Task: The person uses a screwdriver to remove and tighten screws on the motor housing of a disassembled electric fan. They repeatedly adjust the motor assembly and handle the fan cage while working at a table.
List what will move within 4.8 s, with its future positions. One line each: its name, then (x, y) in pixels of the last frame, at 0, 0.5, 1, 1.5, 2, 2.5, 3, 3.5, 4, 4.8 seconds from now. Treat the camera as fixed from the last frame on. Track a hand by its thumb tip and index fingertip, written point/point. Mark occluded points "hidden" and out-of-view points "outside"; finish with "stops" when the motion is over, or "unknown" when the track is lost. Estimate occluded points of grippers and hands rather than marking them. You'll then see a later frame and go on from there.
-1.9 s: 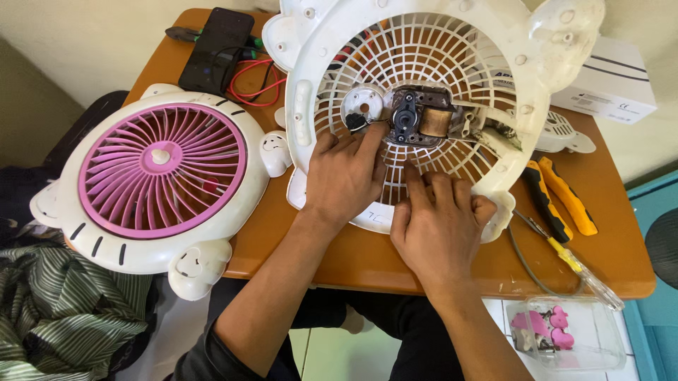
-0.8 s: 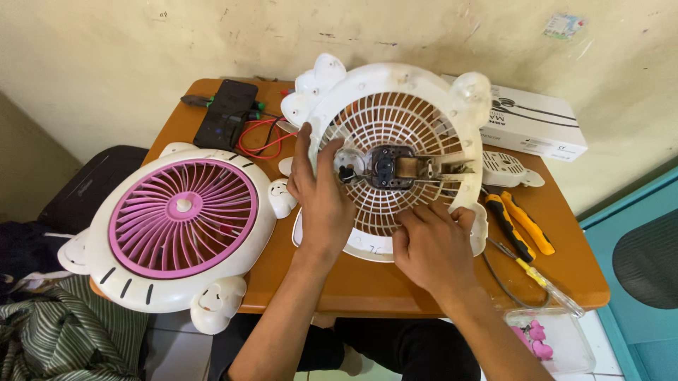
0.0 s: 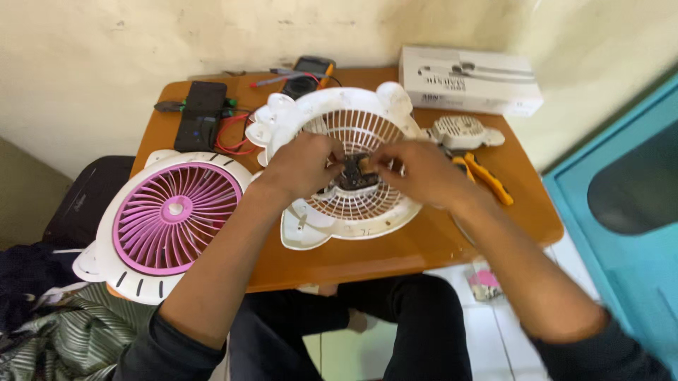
yellow screwdriver with clear handle: (491, 233) (491, 233) (491, 233) (503, 238) (569, 280) (540, 279) (543, 278) (549, 277) (552, 276) (567, 279)
left hand: (339, 169)/(340, 160) (407, 206)/(410, 192) (495, 276)/(501, 264) (498, 273)/(506, 265) (502, 281)/(509, 268) (505, 287)/(508, 275) (506, 286)/(506, 276) (503, 291)/(503, 277) (508, 293)/(501, 278) (510, 291)/(509, 273)
right hand: (378, 172)/(370, 161) (432, 188)/(426, 176) (511, 244)/(518, 223) (522, 256)/(532, 241) (616, 278)/(590, 267) (567, 271)/(552, 262) (579, 271)/(559, 260) (597, 274)/(574, 259) (586, 268)/(564, 254) (618, 275)/(592, 259)

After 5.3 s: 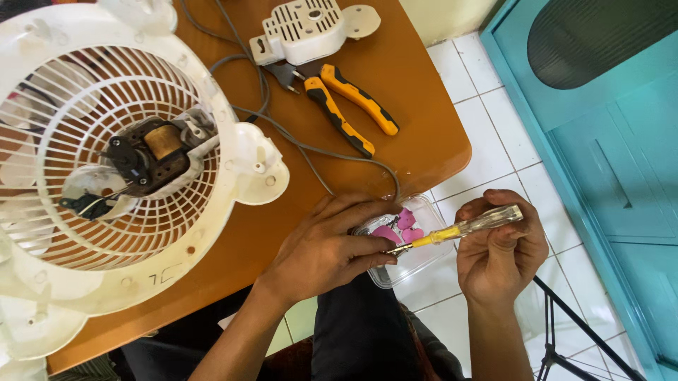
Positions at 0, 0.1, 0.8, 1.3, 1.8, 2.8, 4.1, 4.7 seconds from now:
white fan cage with motor: (117, 159) (117, 159) (117, 159) (117, 159) (117, 159) (163, 146) (184, 141) (191, 141)
yellow screwdriver with clear handle: (458, 230) (453, 230) (171, 271) outside (43, 155) (105, 154) (105, 166) (109, 166)
left hand: (390, 268)/(389, 248) (388, 260)/(387, 243) (130, 306)/(138, 268) (6, 218)/outside outside outside (42, 209)/(106, 194) (72, 211)/(117, 208)
right hand: (511, 231)/(488, 201) (506, 238)/(490, 204) (200, 295)/(222, 199) outside (47, 156)/(84, 150) (114, 175)/(132, 160) (113, 184)/(119, 173) (113, 181)/(109, 172)

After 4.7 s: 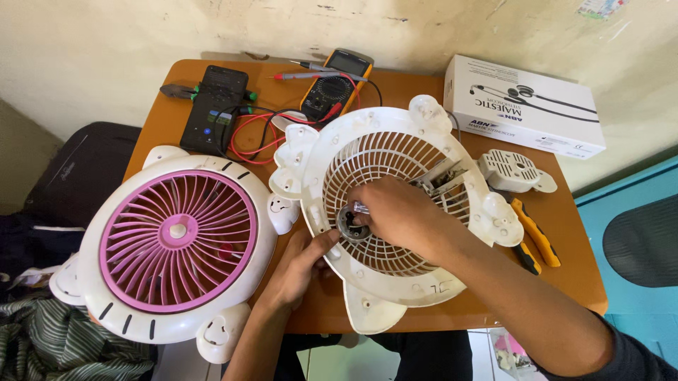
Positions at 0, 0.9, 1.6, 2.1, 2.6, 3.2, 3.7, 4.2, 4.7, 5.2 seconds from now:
left hand: (333, 234)/(343, 240) (341, 251)/(345, 245) (342, 248)/(347, 242) (345, 249)/(345, 254) (344, 249)/(348, 249) (344, 247)/(344, 254) (346, 246)/(342, 257) (343, 246)/(339, 242) (342, 195)/(340, 190) (328, 220)/(333, 208)
right hand: (360, 221)/(354, 211) (354, 217)/(353, 198) (366, 234)/(351, 217) (381, 221)/(377, 222) (378, 223)/(377, 222) (379, 231)/(361, 219) (373, 227)/(343, 220) (373, 230)/(350, 216) (370, 222)/(351, 217) (376, 216)/(366, 207)

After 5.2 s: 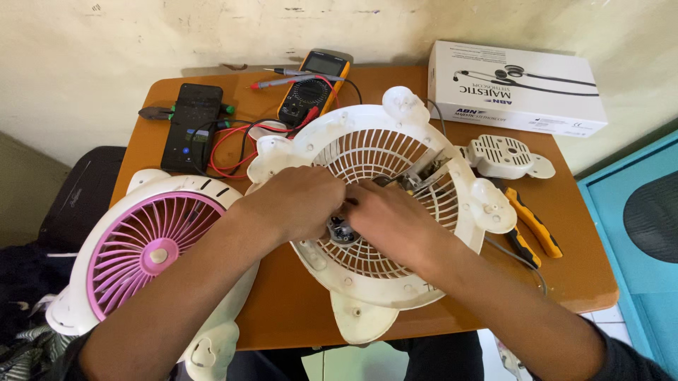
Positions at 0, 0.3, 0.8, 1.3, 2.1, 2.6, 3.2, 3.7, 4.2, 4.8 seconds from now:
left hand: (313, 227)/(318, 214) (335, 223)/(333, 218) (338, 244)/(333, 224) (339, 230)/(338, 222) (327, 235)/(336, 224) (332, 215)/(332, 215) (336, 214)/(343, 214) (341, 225)/(344, 223) (336, 225)/(331, 217) (338, 211)/(329, 207)
right hand: (360, 220)/(350, 211) (386, 209)/(374, 192) (377, 203)/(374, 190) (381, 212)/(369, 194) (374, 221)/(364, 200) (373, 225)/(362, 203) (370, 229)/(364, 209) (379, 213)/(369, 196) (374, 214)/(367, 197) (366, 231)/(365, 211)

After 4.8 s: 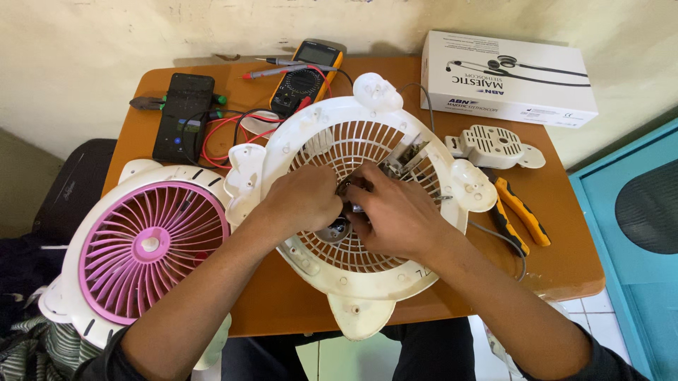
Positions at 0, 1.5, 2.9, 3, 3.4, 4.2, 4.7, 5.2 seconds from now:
yellow screwdriver with clear handle: hidden hidden (372, 206) (390, 203) (460, 174) (410, 186) (387, 208) (379, 212)
small metal screw: hidden hidden hidden hidden hidden (345, 190) (329, 170) (328, 168)
left hand: (327, 202)/(319, 198) (322, 220)/(320, 205) (332, 214)/(330, 212) (326, 222)/(331, 213) (332, 229)/(336, 214) (332, 186)/(340, 176) (318, 158)/(326, 149) (314, 156)/(323, 151)
right hand: (355, 220)/(353, 201) (359, 228)/(334, 216) (364, 200)/(357, 181) (387, 192)/(375, 171) (470, 167)/(457, 149) (415, 195)/(432, 165) (377, 235)/(398, 213) (365, 239)/(386, 223)

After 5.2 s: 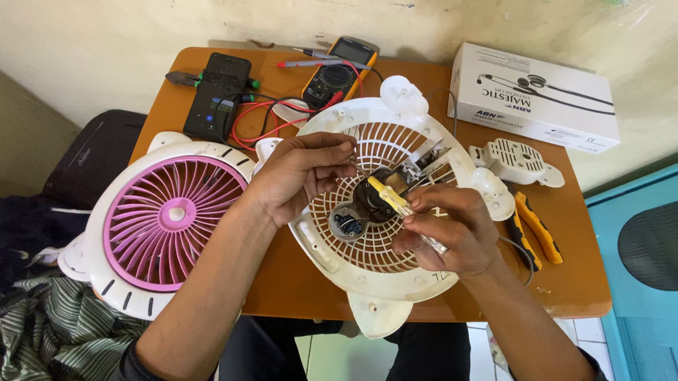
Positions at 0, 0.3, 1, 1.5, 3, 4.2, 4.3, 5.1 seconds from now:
yellow screwdriver with clear handle: (405, 210) (404, 207) (406, 206) (407, 200) (415, 207) (406, 205) (406, 206) (383, 217)
left hand: (343, 148)/(351, 145) (343, 148)/(354, 146) (341, 148)/(352, 148) (342, 148)/(353, 149) (345, 206)/(358, 189) (347, 209)/(351, 204) (350, 213)/(354, 204) (322, 198)/(326, 198)
right hand: (387, 235)/(411, 221) (388, 236)/(412, 220) (394, 226)/(417, 216) (388, 221)/(419, 203) (416, 217)/(424, 193) (388, 216)/(416, 190) (388, 214)/(416, 189) (370, 228)/(391, 203)

